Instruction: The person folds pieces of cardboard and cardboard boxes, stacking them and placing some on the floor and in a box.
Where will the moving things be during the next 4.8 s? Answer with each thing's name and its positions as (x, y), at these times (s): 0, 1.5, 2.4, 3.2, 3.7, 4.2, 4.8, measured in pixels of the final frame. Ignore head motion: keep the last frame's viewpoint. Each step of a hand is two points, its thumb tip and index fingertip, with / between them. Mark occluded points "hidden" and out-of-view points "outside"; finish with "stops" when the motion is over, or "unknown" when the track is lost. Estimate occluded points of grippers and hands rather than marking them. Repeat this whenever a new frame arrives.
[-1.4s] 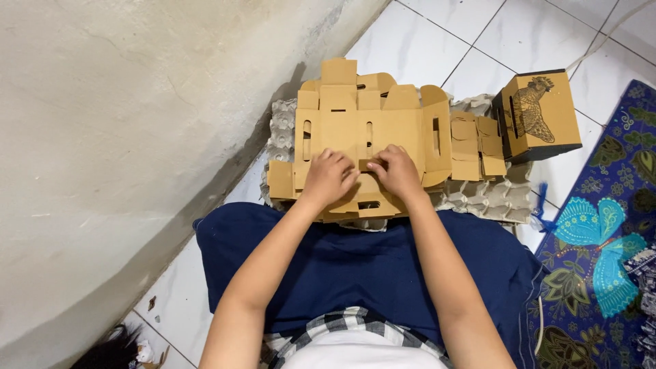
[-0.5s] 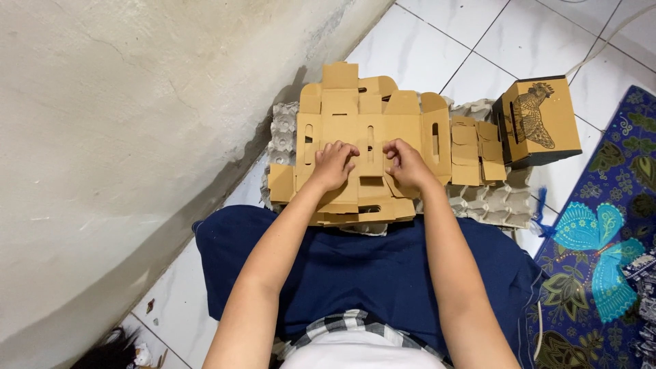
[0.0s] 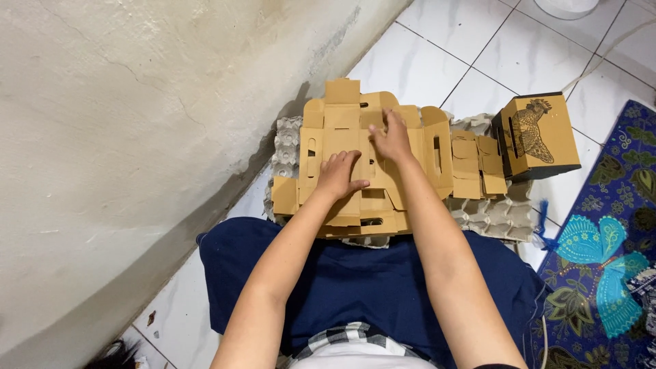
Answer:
brown die-cut cardboard box with handle slots: (367, 159) (341, 164) (335, 166) stops
left hand: (368, 184)/(359, 154) (339, 197)/(329, 148) (363, 186)/(365, 182) (345, 186)/(358, 171) (361, 193)/(356, 153) (357, 197)/(347, 150) (358, 197)/(348, 144)
right hand: (368, 126)/(383, 110) (407, 212)/(392, 190) (377, 189)/(377, 180) (394, 193)/(385, 176) (362, 154)/(367, 115) (366, 150)/(362, 145) (362, 162)/(364, 145)

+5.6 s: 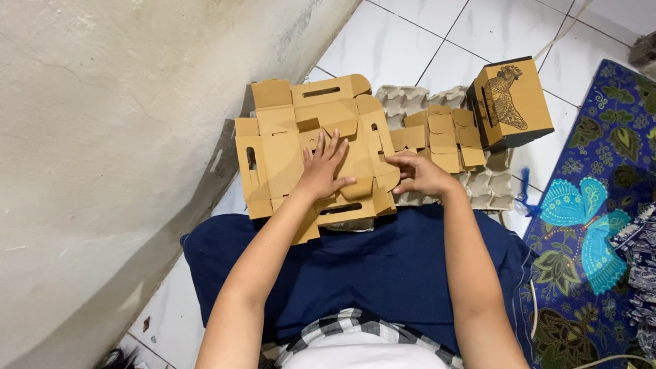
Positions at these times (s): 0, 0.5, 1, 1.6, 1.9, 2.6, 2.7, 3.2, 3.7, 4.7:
brown die-cut cardboard box with handle slots: (316, 154) (314, 151) (314, 151) (316, 152) (315, 151) (317, 150) (316, 150) (316, 149) (320, 154) (337, 119)
left hand: (357, 181)/(346, 140) (361, 185)/(343, 143) (362, 184)/(343, 142) (362, 184)/(344, 143) (361, 184)/(343, 142) (360, 184)/(344, 143) (359, 183)/(343, 143) (359, 183)/(343, 142) (292, 147)/(279, 126) (322, 186)/(319, 164)
right hand: (394, 197)/(385, 159) (384, 160)/(388, 145) (375, 172)/(379, 152) (387, 95)/(386, 93) (364, 95)/(371, 109) (365, 108)/(371, 107) (356, 117)/(371, 112) (400, 104)/(398, 107) (391, 156)/(400, 136) (387, 143)/(370, 126)

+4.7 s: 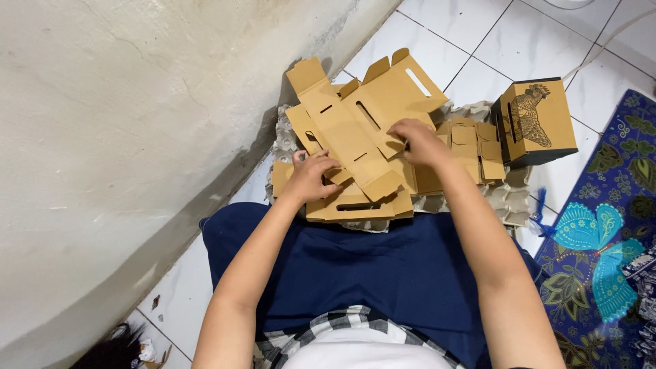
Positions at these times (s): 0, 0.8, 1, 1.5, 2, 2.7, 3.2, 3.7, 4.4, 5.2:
brown die-cut cardboard box with handle slots: (361, 125) (368, 132) (367, 132) (363, 134) (363, 132) (365, 133) (366, 134) (365, 135) (361, 133) (351, 140)
left hand: (339, 189)/(338, 167) (353, 171)/(351, 168) (350, 172)/(348, 169) (352, 170)/(350, 169) (354, 173)/(352, 172) (327, 160)/(327, 134) (358, 185)/(351, 170) (344, 183)/(352, 162) (314, 141)/(324, 134) (300, 149)/(313, 119)
right hand: (407, 154)/(391, 135) (371, 158)/(366, 150) (366, 163)/(360, 154) (357, 171)/(359, 164) (364, 191)/(367, 181) (359, 157)/(359, 156) (352, 167)/(361, 171) (348, 171)/(361, 169) (399, 143)/(392, 151) (380, 147)/(386, 152)

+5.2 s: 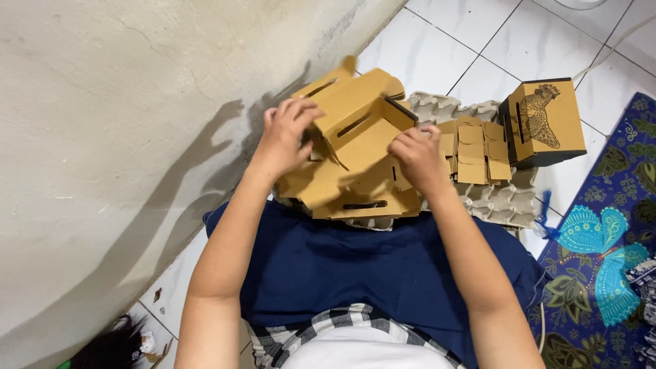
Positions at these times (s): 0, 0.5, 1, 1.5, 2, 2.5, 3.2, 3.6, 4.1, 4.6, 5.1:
brown die-cut cardboard box with handle slots: (359, 138) (359, 142) (362, 139) (366, 137) (368, 133) (367, 128) (367, 125) (368, 120) (366, 120) (369, 121) (374, 127)
left hand: (308, 147)/(322, 117) (335, 173)/(337, 159) (360, 168)/(358, 167) (372, 166)/(364, 170) (367, 164)/(366, 167) (354, 133)/(359, 124) (388, 184)/(351, 159) (387, 161)/(360, 161) (374, 159)/(356, 160) (373, 160)/(356, 160) (373, 186)/(343, 141)
right hand: (388, 146)/(394, 152) (397, 185)/(385, 158) (390, 173)/(391, 171) (386, 170)/(388, 171) (381, 214)/(380, 172) (387, 162)/(404, 143) (384, 160)/(389, 146) (381, 158)/(385, 152) (373, 157)/(378, 156) (372, 158)/(374, 161) (408, 133)/(420, 112)

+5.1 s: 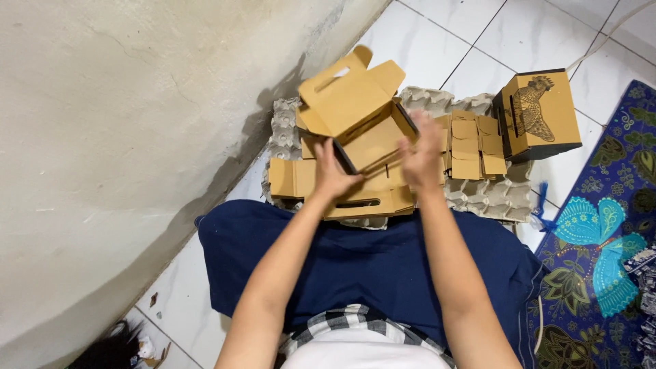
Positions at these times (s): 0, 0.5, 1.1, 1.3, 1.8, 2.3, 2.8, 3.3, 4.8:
brown die-cut cardboard box with handle slots: (364, 125) (362, 131) (361, 136) (360, 134) (360, 136) (362, 140) (357, 137) stops
left hand: (366, 184)/(333, 139) (343, 176)/(324, 128) (328, 169)/(320, 129) (317, 170)/(320, 131) (313, 169)/(321, 134) (319, 172)/(321, 138) (315, 175)/(317, 135) (316, 167)/(316, 137) (312, 166)/(312, 130)
right hand: (397, 130)/(410, 108) (414, 137)/(406, 116) (411, 162)/(400, 128) (412, 160)/(399, 129) (420, 161)/(401, 131) (421, 161)/(401, 138) (402, 153)/(397, 131) (407, 155)/(396, 135) (402, 162)/(401, 129)

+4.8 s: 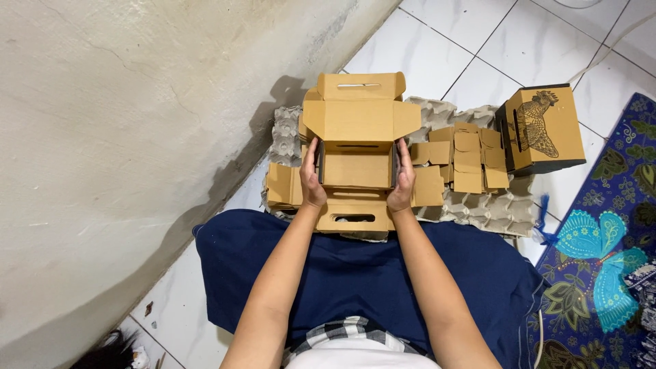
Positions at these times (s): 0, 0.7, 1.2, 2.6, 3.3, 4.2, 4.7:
slotted cardboard divider strip: (467, 163) (467, 163) (467, 163) (384, 151) (365, 149) (396, 181) (394, 180)
left hand: (314, 174)/(314, 138) (306, 169)/(311, 134) (315, 167)/(316, 134) (374, 156)/(373, 155) (350, 156)/(352, 159) (381, 180)/(381, 178) (379, 181)/(380, 182)
right hand: (404, 172)/(403, 138) (453, 153)/(438, 142) (481, 162)/(488, 157) (383, 170)/(401, 143) (438, 174)/(451, 168) (411, 160)/(417, 152) (399, 169)/(410, 154)

